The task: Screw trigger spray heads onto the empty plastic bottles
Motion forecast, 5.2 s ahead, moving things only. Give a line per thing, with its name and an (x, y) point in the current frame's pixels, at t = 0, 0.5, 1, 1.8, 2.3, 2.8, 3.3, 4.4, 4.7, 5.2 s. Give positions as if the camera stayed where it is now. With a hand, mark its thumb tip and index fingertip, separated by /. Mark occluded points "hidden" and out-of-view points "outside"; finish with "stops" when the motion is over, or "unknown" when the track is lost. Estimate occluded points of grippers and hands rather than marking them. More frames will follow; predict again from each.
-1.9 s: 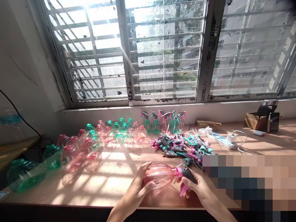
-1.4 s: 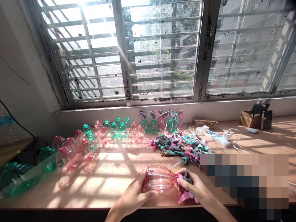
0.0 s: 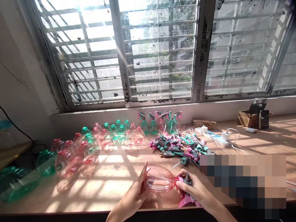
left hand: (152, 191)/(146, 164) (153, 194)/(145, 164) (153, 193)/(146, 164) (153, 198)/(149, 168) (152, 199)/(149, 168) (152, 199)/(149, 168) (152, 200)/(147, 167) (152, 196)/(148, 167) (151, 197)/(148, 167) (151, 198)/(147, 166)

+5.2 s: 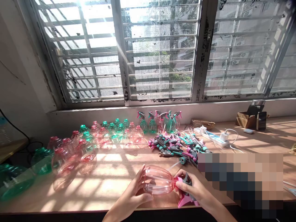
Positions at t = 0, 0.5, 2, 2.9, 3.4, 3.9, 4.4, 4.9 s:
left hand: (150, 198)/(146, 165) (150, 197)/(147, 166) (152, 200)/(146, 166) (150, 193)/(145, 165) (149, 191)/(146, 165) (150, 194)/(146, 165) (151, 196)/(145, 164) (152, 197)/(146, 165)

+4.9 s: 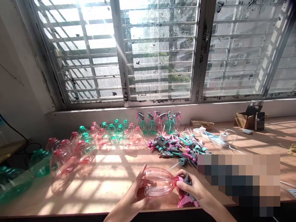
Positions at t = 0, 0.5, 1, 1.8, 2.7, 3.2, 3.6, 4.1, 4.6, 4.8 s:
left hand: (151, 199)/(146, 166) (152, 199)/(144, 165) (151, 197)/(144, 165) (151, 201)/(147, 168) (150, 199)/(145, 168) (149, 191)/(145, 167) (151, 194)/(146, 167) (151, 195)/(145, 166) (151, 197)/(146, 167) (150, 193)/(145, 167)

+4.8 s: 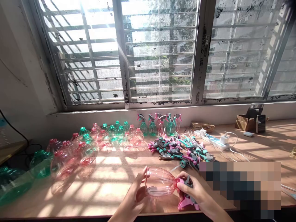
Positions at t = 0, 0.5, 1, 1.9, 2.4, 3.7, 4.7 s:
translucent pink plastic bottle: (160, 183) (160, 183) (160, 183) (160, 184) (160, 183) (160, 184) (162, 173)
left hand: (150, 195)/(146, 169) (150, 196)/(145, 167) (151, 197)/(145, 168) (151, 201)/(147, 170) (150, 199)/(146, 170) (152, 203)/(148, 169) (150, 160)/(155, 159)

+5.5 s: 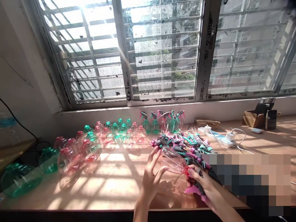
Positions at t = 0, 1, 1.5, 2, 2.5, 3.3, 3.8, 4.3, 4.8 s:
translucent pink plastic bottle: (174, 161) (165, 169) stops
pink and grey trigger spray head: (196, 182) (191, 185) stops
left hand: (167, 165)/(162, 149) (160, 169)/(154, 159) (163, 178)/(154, 164) (162, 177)/(154, 165) (160, 176)/(154, 164) (159, 172)/(156, 163) (157, 171)/(155, 163) (159, 173)/(154, 162) (161, 176)/(155, 163)
right hand: (188, 169)/(188, 172) (182, 178)/(183, 175) (182, 176)/(183, 175) (182, 175)/(184, 175) (183, 174)/(184, 175) (182, 176)/(183, 174) (181, 177)/(182, 174) (180, 178)/(182, 175) (182, 176)/(183, 175)

